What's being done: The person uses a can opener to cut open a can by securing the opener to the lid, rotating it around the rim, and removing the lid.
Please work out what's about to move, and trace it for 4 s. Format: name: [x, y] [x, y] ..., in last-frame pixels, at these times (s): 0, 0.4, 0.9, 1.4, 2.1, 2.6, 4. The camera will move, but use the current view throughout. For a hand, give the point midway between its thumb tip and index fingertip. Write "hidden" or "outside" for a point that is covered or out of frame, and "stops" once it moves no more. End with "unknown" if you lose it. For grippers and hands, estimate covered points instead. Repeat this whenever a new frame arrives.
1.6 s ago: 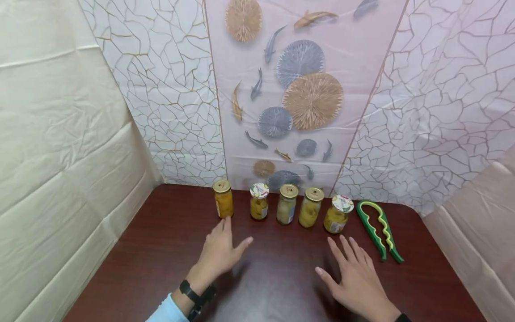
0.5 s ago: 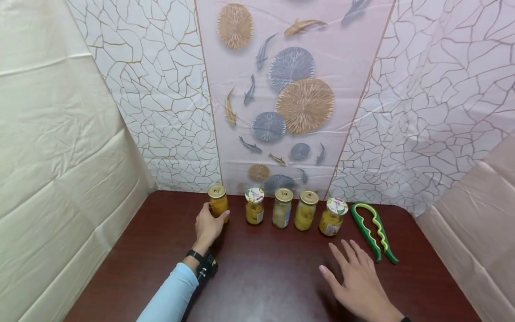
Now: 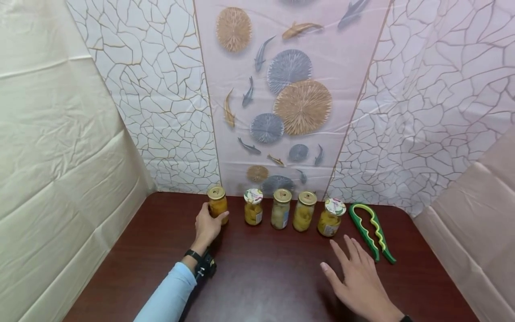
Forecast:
glass jar of orange preserves: [218, 206] [225, 219] [240, 244] [243, 254] [247, 267] [245, 266] [253, 262]
gold metal jar lid: [216, 192] [222, 203] [240, 225] [244, 236] [246, 248] [243, 247] [255, 244]
green jar opener: [371, 232] [371, 232] [371, 232] [371, 232] [370, 229] [369, 229] [326, 221]
left hand: [226, 207] [233, 217] [250, 240] [252, 252] [257, 265] [256, 263] [265, 259]
right hand: [330, 251] [337, 248] [344, 249] [363, 238] [376, 235] [378, 236] [338, 229]

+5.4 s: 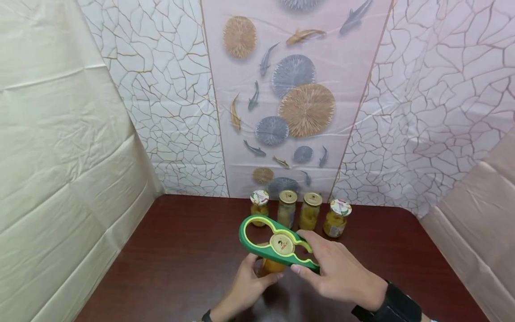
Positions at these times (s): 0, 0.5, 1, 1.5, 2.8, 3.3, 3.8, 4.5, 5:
glass jar of orange preserves: [274, 266] [275, 268] [277, 273] [277, 282] [248, 262] [235, 253] [225, 243] [226, 231] [225, 214]
gold metal jar lid: [282, 244] [285, 247] [287, 249] [287, 254] [296, 244] [300, 246] [305, 247] [302, 250] [305, 252]
green jar opener: [281, 244] [284, 247] [285, 249] [285, 254] [294, 244] [298, 246] [303, 246] [300, 249] [304, 251]
left hand: [285, 257] [285, 259] [285, 262] [285, 267] [257, 258] [245, 249] [234, 240] [235, 229] [233, 212]
right hand: [296, 249] [303, 253] [311, 257] [309, 259] [318, 251] [321, 254] [326, 255] [321, 256] [327, 258]

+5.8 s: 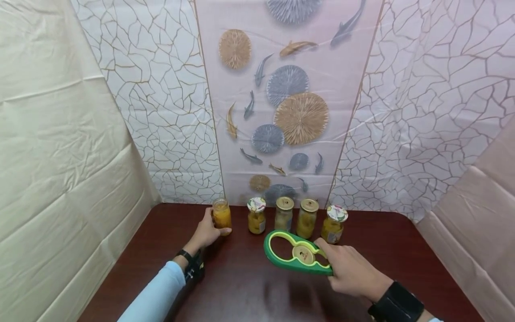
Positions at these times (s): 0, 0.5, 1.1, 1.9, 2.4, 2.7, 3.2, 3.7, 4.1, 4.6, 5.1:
gold metal jar lid: [303, 254] [308, 256] [303, 259] [291, 265] [289, 261] [275, 267] [242, 255] [226, 267] [222, 279] [224, 282] [224, 272]
green jar opener: [302, 254] [306, 255] [302, 258] [287, 264] [287, 261] [295, 253] [310, 249] [313, 247] stops
left hand: [229, 218] [242, 249] [270, 258] [296, 256] [295, 252] [280, 252] [250, 248] [241, 265] [231, 282] [232, 287] [233, 274]
right hand: [324, 260] [330, 262] [324, 265] [309, 266] [305, 263] [312, 258] [327, 253] [332, 250] stops

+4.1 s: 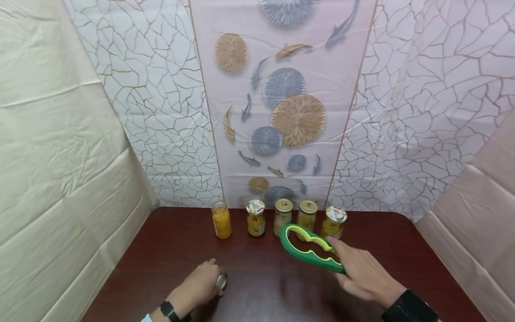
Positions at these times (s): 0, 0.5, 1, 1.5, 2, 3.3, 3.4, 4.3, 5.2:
gold metal jar lid: [221, 282] [224, 284] [223, 275] [226, 256] [227, 252] [221, 252] stops
left hand: [231, 285] [231, 290] [233, 277] [235, 260] [236, 253] [244, 263] [243, 265] [248, 267] [265, 263]
right hand: [335, 252] [335, 253] [333, 253] [335, 254] [336, 256] [345, 255] [346, 258] [343, 253] [342, 262]

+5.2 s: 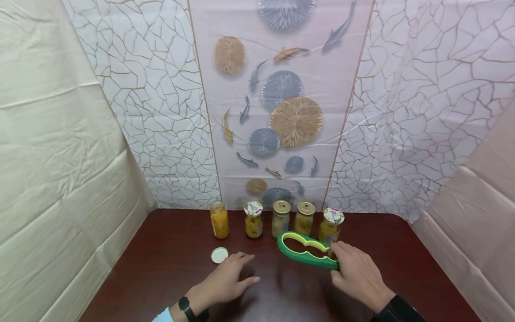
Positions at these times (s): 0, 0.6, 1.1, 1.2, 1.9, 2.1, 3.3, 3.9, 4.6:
green jar opener: [311, 250] [312, 240] [313, 239] [312, 240] [297, 238] [289, 237] [285, 244] [289, 263] [298, 258]
short glass jar of olives: [253, 226] [253, 226] [254, 223] [255, 223] [267, 246] [280, 262] [280, 267] [287, 287] [280, 274]
white patterned jar lid: [253, 208] [253, 208] [253, 209] [253, 209] [270, 229] [284, 242] [290, 244] [293, 260] [303, 256]
left hand: [263, 264] [256, 219] [262, 213] [261, 212] [278, 233] [293, 247] [297, 250] [298, 269] [292, 270]
right hand: [339, 262] [339, 251] [339, 250] [339, 251] [327, 244] [319, 242] [312, 250] [311, 255] [319, 252]

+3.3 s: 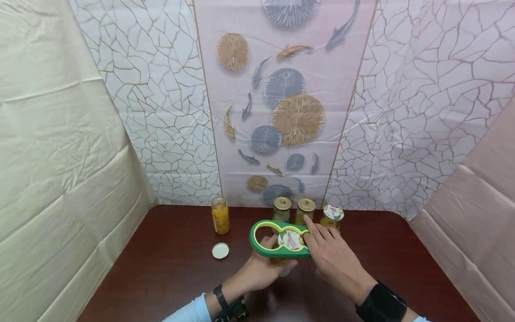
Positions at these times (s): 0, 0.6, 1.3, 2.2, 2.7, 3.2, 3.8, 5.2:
green jar opener: [286, 240] [290, 258] [299, 254] [303, 254] [301, 261] [300, 262] [302, 264] [307, 263]
short glass jar of olives: [282, 262] [288, 281] [282, 269] [258, 240] [256, 232] [255, 223] stops
white patterned jar lid: [291, 240] [295, 256] [305, 252] [308, 254] [306, 260] [303, 261] [305, 263] [312, 261]
left hand: [298, 245] [299, 264] [293, 265] [266, 232] [265, 225] [263, 216] [264, 215] [275, 247]
right hand: [313, 246] [312, 250] [320, 248] [323, 249] [321, 254] [319, 256] [322, 257] [329, 256]

